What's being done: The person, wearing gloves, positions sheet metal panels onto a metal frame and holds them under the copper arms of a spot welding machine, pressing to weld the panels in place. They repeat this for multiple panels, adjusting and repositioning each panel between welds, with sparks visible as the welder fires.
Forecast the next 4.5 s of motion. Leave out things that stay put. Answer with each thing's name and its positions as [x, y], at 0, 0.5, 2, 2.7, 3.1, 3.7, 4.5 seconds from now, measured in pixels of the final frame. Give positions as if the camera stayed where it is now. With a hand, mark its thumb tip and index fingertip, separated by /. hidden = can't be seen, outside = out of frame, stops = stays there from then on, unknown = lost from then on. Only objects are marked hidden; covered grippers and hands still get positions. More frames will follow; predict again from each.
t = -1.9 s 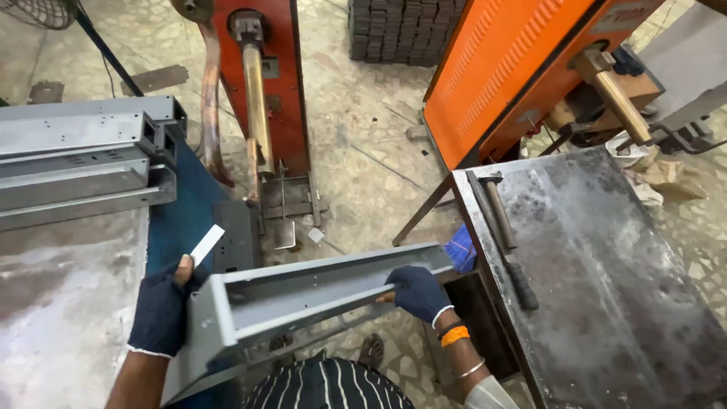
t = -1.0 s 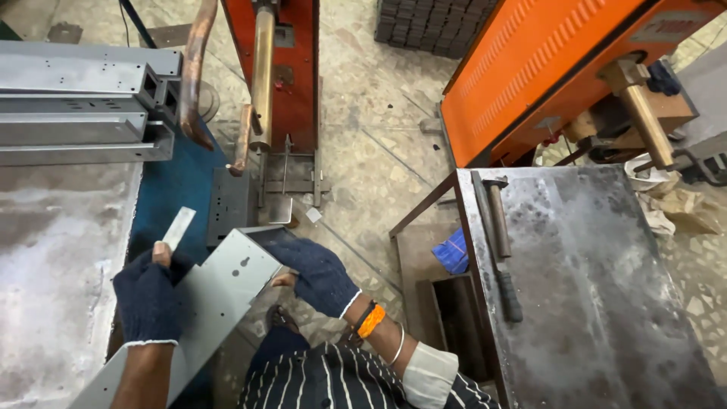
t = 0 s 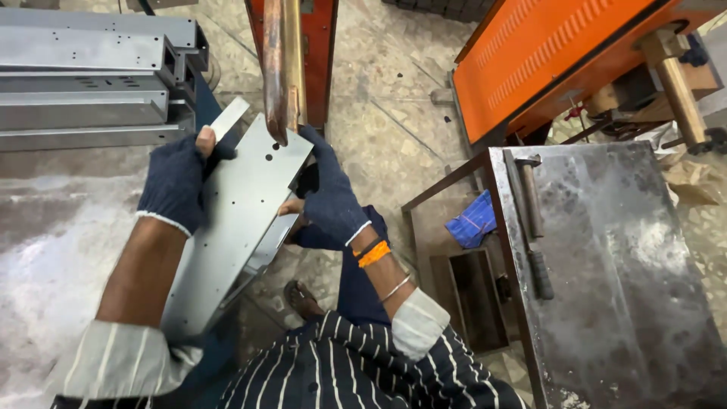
grey sheet metal frame: [236, 227] [248, 218] [243, 241] [246, 233] [248, 229] [248, 227] [245, 232]
small flat metal strip: [227, 119] [219, 112] [331, 188] [325, 150] [310, 138] hidden hidden
left hand: [211, 131]/[225, 154] [205, 125]/[223, 141] [247, 173]/[236, 143] [246, 157]/[241, 135] [247, 160]/[236, 142] [251, 155]/[235, 141] [243, 156]/[236, 147]
right hand: [275, 211]/[306, 130] [282, 190]/[302, 129] [348, 187]/[338, 185] [339, 160]/[332, 144] [315, 140]/[307, 128] [299, 181]/[311, 126] [287, 186]/[306, 135]

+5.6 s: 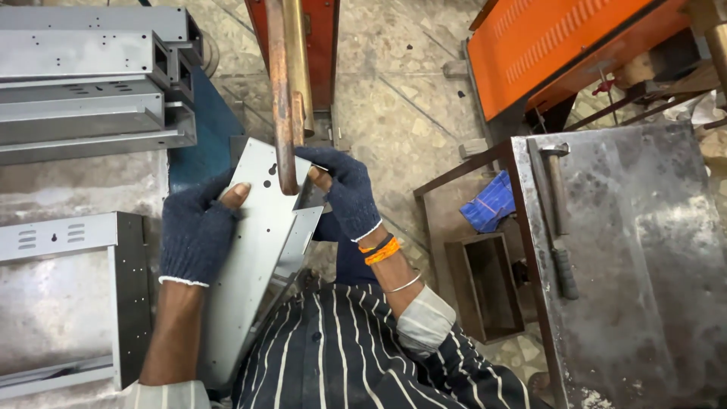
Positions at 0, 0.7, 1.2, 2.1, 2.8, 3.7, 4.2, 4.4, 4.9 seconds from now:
grey sheet metal frame: [256, 259] [252, 261] [251, 260] [249, 258] [249, 246] [210, 232] [252, 275] [256, 286] [320, 318]
small flat metal strip: [320, 168] [319, 170] hidden hidden hidden hidden [342, 198] [367, 200] [426, 205]
left hand: [246, 188]/[237, 175] [247, 190]/[239, 176] [247, 185]/[240, 171] [249, 188]/[241, 174] [252, 169]/[248, 159] [243, 153]/[232, 155] [262, 186]/[257, 205] [252, 204]/[247, 226] [350, 234]/[343, 213]
right hand: [308, 169]/[300, 154] [309, 173]/[302, 156] [291, 215]/[308, 155] [293, 211]/[310, 165] [293, 207]/[314, 149] [303, 225]/[308, 172] [348, 206]/[341, 186] [349, 218]/[335, 197] [444, 214]/[444, 209]

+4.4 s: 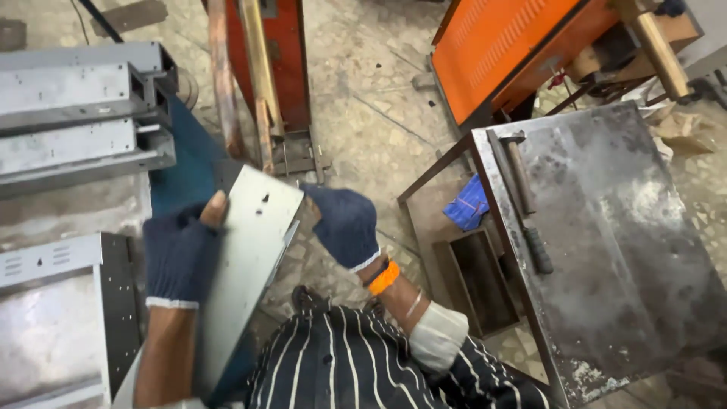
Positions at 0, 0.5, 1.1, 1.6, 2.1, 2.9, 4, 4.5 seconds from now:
grey sheet metal frame: [233, 278] [339, 300] [450, 282] [584, 261] outside outside outside outside
small flat metal strip: [337, 187] [395, 188] [438, 216] [461, 151] [463, 135] [440, 184] [375, 174] [307, 183]
left hand: [223, 198]/[221, 223] [324, 222]/[316, 204] [442, 227]/[430, 237] [466, 164]/[460, 169] [474, 141]/[471, 150] [451, 189]/[446, 196] [377, 190]/[377, 192] [176, 240]/[160, 253]
right hand: [321, 206]/[304, 186] [413, 196]/[412, 191] [476, 298]/[465, 270] [489, 294]/[503, 296] [662, 200]/[702, 202] [716, 139]/outside [470, 153]/[471, 152] [304, 212]/[300, 206]

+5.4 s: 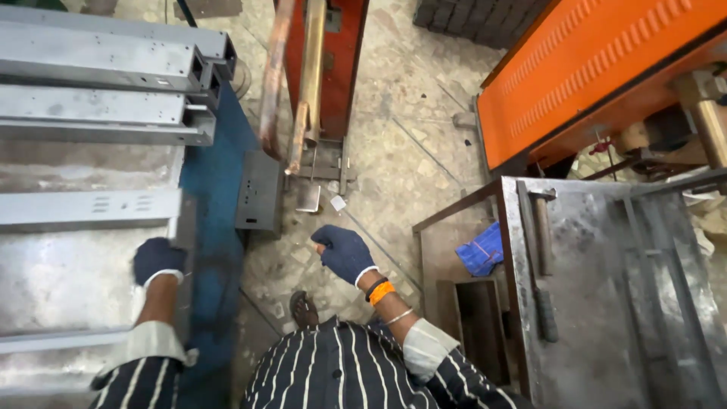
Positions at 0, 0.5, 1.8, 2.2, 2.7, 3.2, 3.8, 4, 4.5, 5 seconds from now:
grey sheet metal frame: [80, 270] [245, 277] [453, 310] [383, 270] [354, 259] [331, 275] [315, 278] [309, 278] [294, 274] [282, 274]
small flat metal strip: hidden hidden [355, 297] [274, 295] [283, 266] [292, 237] [233, 192] [236, 183] [255, 177] [257, 174]
left hand: [184, 251]/[170, 250] [375, 239]/[368, 234] [376, 294]/[373, 286] [253, 273]/[286, 265] [315, 235]/[323, 236] [296, 243]/[300, 221] [243, 197]/[243, 189] [244, 185]/[243, 172] [266, 181]/[270, 158] [291, 189]/[282, 160]
right hand: [316, 246]/[316, 239] [376, 251]/[377, 238] [416, 262]/[396, 243] [355, 216]/[339, 207] [339, 213]/[351, 164] [294, 240]/[327, 158] [292, 234]/[319, 158] [290, 232]/[319, 157] [285, 232]/[313, 158] [288, 226]/[313, 157]

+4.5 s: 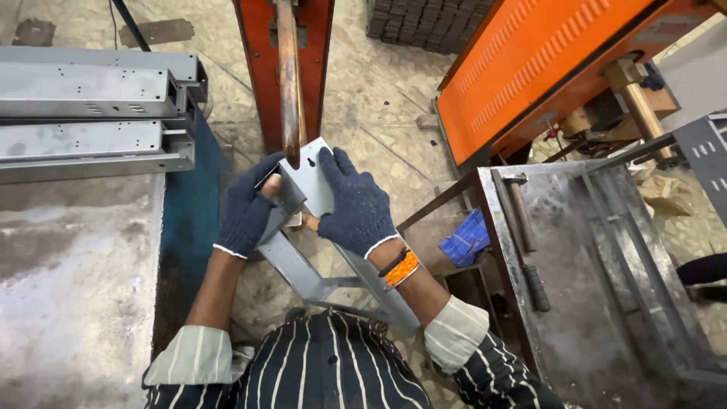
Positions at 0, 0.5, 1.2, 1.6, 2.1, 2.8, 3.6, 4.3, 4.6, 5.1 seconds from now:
grey sheet metal frame: [335, 244] [328, 247] [337, 244] [338, 241] [337, 242] [343, 238] [344, 251] [355, 248] stops
small flat metal strip: [267, 176] [269, 173] [272, 170] [273, 172] [273, 172] [282, 171] [275, 176] stops
left hand: [279, 178]/[279, 157] [304, 183]/[289, 159] [304, 180]/[294, 160] [305, 179]/[295, 157] [306, 179]/[299, 157] [296, 172]/[300, 153] [291, 173]/[293, 161] [293, 171]/[291, 158] [293, 179]/[295, 164] [293, 175]/[294, 163]
right hand: [306, 221]/[325, 149] [307, 216]/[325, 148] [302, 208]/[327, 144] [300, 205]/[326, 142] [302, 205]/[328, 143] [308, 209]/[327, 144] [311, 223]/[321, 159] stops

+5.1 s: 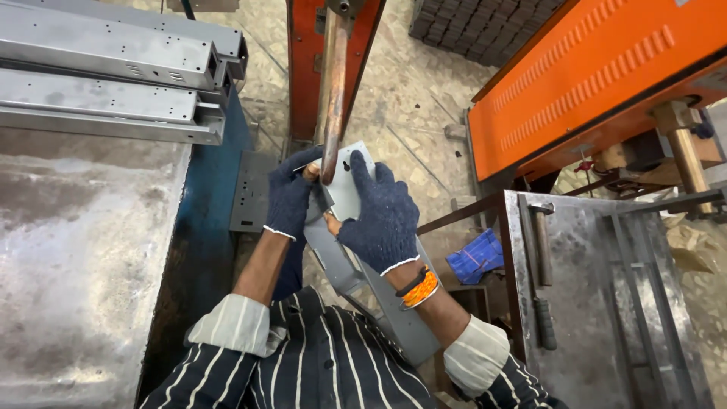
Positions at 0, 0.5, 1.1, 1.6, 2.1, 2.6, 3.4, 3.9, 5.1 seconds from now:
grey sheet metal frame: [369, 256] [370, 258] [367, 255] [371, 249] [372, 252] [372, 262] [370, 246] [369, 241] [396, 228]
left hand: [319, 165]/[322, 153] [337, 207]/[322, 156] [331, 185]/[319, 153] [338, 183]/[320, 150] [333, 185]/[319, 154] [333, 192]/[320, 159] [331, 179]/[319, 150] [338, 172]/[318, 141] [357, 203]/[321, 169]
right hand: [329, 220]/[357, 155] [338, 229]/[358, 155] [334, 221]/[359, 154] [333, 220]/[360, 152] [334, 221]/[360, 156] [335, 227]/[358, 159] [334, 216]/[358, 149] [331, 206]/[355, 138] [357, 221]/[358, 159]

